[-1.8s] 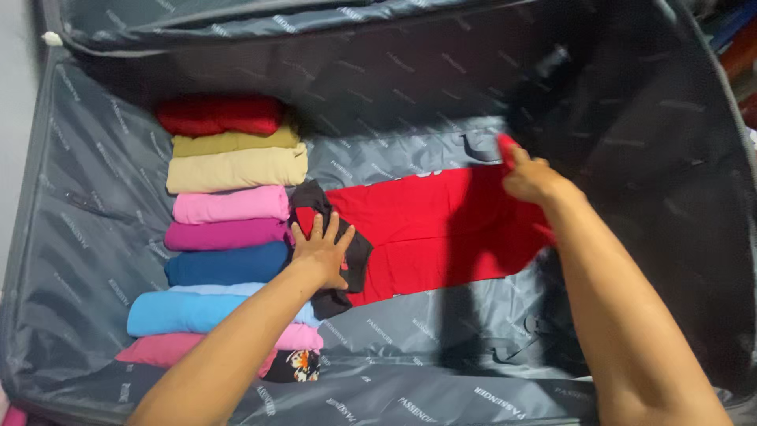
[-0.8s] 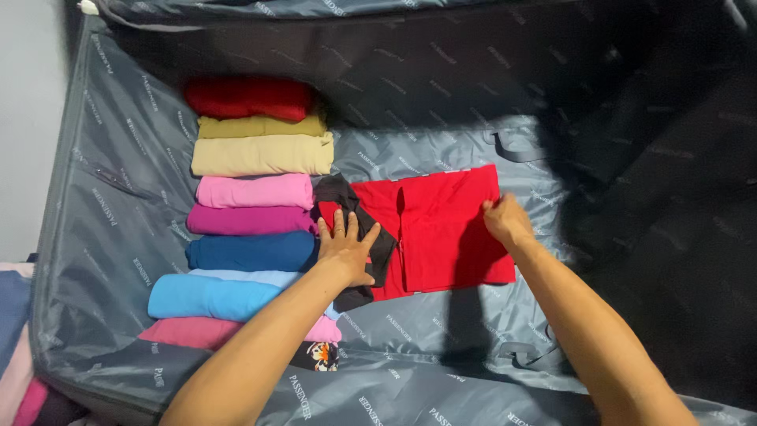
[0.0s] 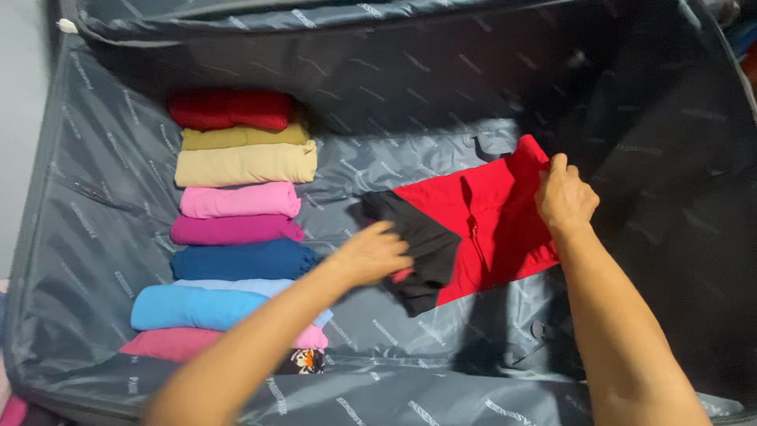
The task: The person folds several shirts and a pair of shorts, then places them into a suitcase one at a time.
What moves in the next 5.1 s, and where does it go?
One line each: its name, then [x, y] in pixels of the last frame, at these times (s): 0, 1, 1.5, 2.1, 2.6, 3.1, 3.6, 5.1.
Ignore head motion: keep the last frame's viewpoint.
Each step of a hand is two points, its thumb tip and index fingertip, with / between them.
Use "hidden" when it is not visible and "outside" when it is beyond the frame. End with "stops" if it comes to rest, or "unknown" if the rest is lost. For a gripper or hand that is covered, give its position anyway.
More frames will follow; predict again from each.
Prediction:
red softball shirt with black trim: [467, 230] [440, 242] [426, 254] [222, 229] hidden outside outside hidden
bright sky-blue shirt: [199, 308] [199, 308] [199, 308] [199, 308] hidden hidden hidden [291, 220]
left hand: [393, 270]/[406, 265] [366, 194]/[395, 214] [381, 247]/[343, 222] [234, 180]/[272, 157] unknown
right hand: [541, 172]/[559, 166] [442, 170]/[465, 166] [457, 231]/[470, 229] [363, 251]/[312, 198] unknown

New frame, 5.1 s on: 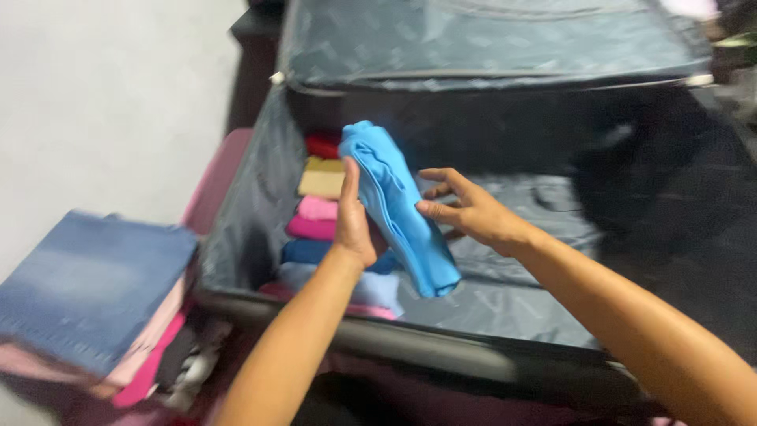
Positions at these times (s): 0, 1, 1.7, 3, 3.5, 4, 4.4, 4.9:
bright sky-blue shirt: [400, 211] [500, 214] [555, 207] [518, 269] [476, 270] [509, 280] [519, 282] [508, 272]
left hand: [346, 169]/[402, 168] [509, 225]/[496, 195] [441, 184]/[495, 194] [461, 273]/[463, 243] [425, 263]/[419, 242] [418, 257]/[407, 232] [473, 267]/[484, 261] [467, 267]/[472, 261]
right hand: [422, 206]/[423, 179] [562, 198]/[522, 218] [665, 118]/[644, 135] [601, 236]/[604, 242] [531, 252]/[559, 250] [579, 264]/[602, 258] [580, 264]/[595, 256] [555, 241]/[568, 234]

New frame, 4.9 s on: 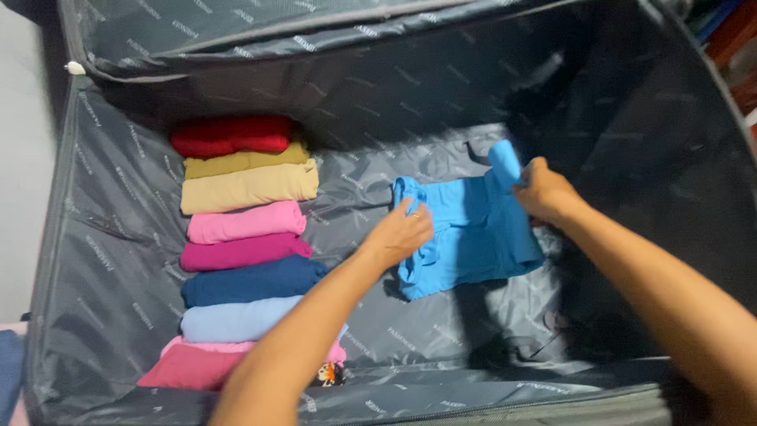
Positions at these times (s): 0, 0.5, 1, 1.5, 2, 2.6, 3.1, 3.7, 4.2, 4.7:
bright sky-blue shirt: [467, 231] [451, 232] [424, 245] [418, 249] [405, 231] [193, 183] outside outside outside outside
dark blue shirt: [248, 280] [248, 280] [248, 280] [248, 280] [248, 280] [248, 280] [248, 280] [248, 280] [248, 280] [253, 305]
left hand: [420, 237]/[424, 228] [346, 241]/[345, 238] [377, 228]/[364, 224] [362, 224]/[350, 223] [341, 181]/[392, 208] outside unknown
right hand: [516, 187]/[531, 173] [505, 179]/[523, 166] [468, 212]/[489, 201] [449, 227]/[473, 212] [408, 254]/[375, 223] [260, 250]/[235, 204] outside outside outside [295, 309]/[279, 300]

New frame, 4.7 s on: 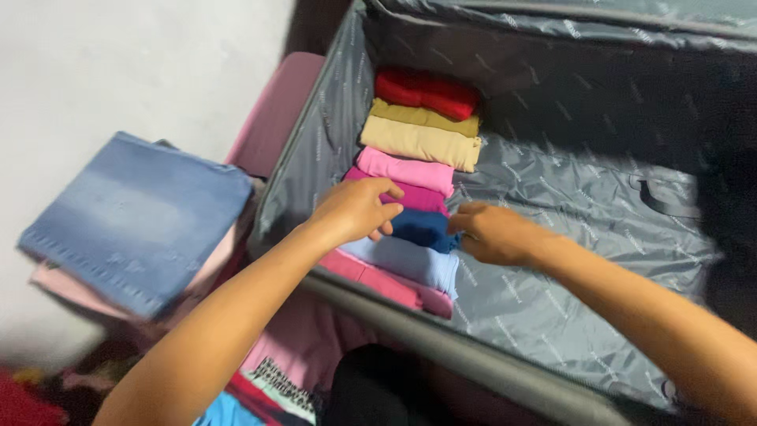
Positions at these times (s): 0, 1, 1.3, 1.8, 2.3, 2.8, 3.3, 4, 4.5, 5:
dark blue shirt: [416, 228] [618, 167] [640, 257] [597, 238] [681, 245] [727, 240] outside [619, 259] [604, 272] [640, 233]
left hand: [397, 211]/[397, 197] [625, 103]/[641, 122] [620, 202]/[613, 198] [567, 203]/[550, 191] [732, 189]/[701, 115] [750, 54]/[749, 23] outside outside/[482, 5] [451, 133]/[453, 142] [448, 76]/[448, 82]
right hand: [465, 242]/[450, 232] [626, 205]/[629, 157] [662, 266]/[635, 236] [628, 212]/[605, 217] outside/[725, 166] outside outside outside outside outside

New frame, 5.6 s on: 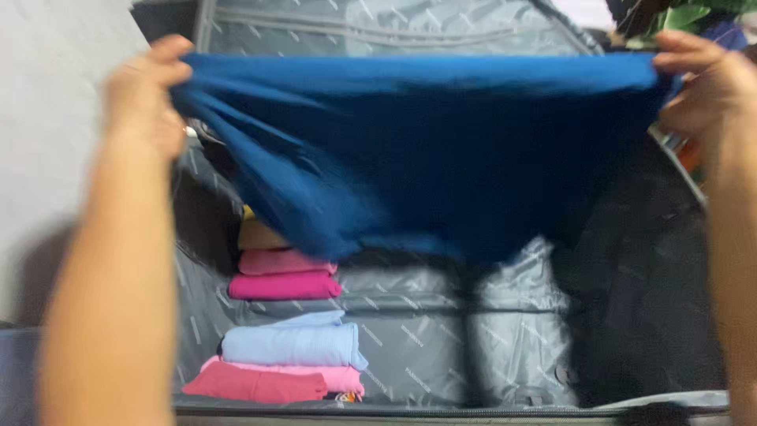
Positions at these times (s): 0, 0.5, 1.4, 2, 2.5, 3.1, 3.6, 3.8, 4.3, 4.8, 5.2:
dark blue shirt: [420, 148] [384, 259] [386, 270] [385, 269] [386, 272] [393, 277] [388, 268] [388, 285] [393, 300] [381, 295] [384, 294]
left hand: [189, 69]/[187, 39] [265, 319]/[270, 309] [248, 352]/[264, 324] [249, 344]/[241, 339] [266, 245]/[262, 245] [299, 222]/[292, 208] [280, 215]/[276, 197] [264, 315]/[277, 273] [283, 257]/[265, 252] [241, 238]/[246, 244] [265, 257]/[269, 250]
right hand: [663, 56]/[664, 41] [526, 292]/[508, 285] [537, 311]/[504, 300] [545, 314]/[508, 300] [511, 235]/[499, 225] [473, 207]/[481, 204] [499, 215]/[501, 210] [519, 266]/[514, 259] [492, 269]/[511, 260] [512, 241]/[514, 245] [473, 272]/[469, 246]

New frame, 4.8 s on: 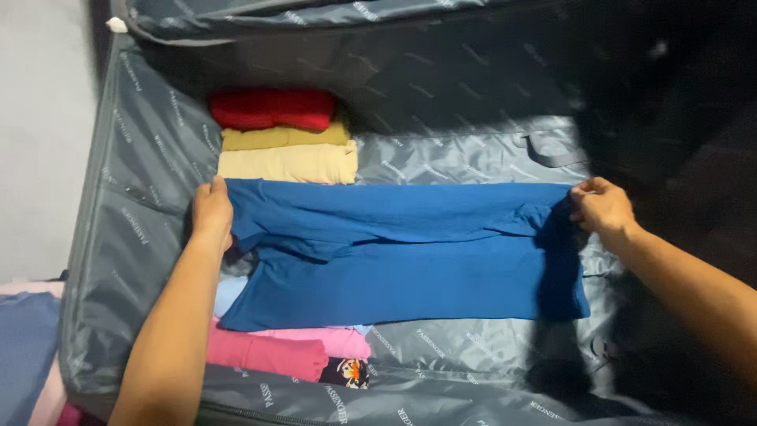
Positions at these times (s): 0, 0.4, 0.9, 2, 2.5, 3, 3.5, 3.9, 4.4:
dark blue shirt: [402, 251] [408, 254] [419, 238] [413, 254] [409, 255] [410, 247] [382, 252] [371, 249] [374, 249]
left hand: [225, 173]/[234, 180] [256, 201]/[261, 191] [253, 198]/[260, 179] [235, 180]/[245, 199] [235, 185]/[241, 194] [369, 217]/[370, 206] [374, 234]/[377, 228] [417, 281]/[419, 262] [419, 307]/[425, 297]
right hand: [577, 190]/[576, 193] [523, 232]/[522, 197] [609, 171]/[606, 161] [585, 178]/[604, 181] [566, 192]/[589, 192] [551, 211]/[568, 198] [470, 228]/[499, 215] [460, 205]/[467, 180] [478, 190]/[510, 184]

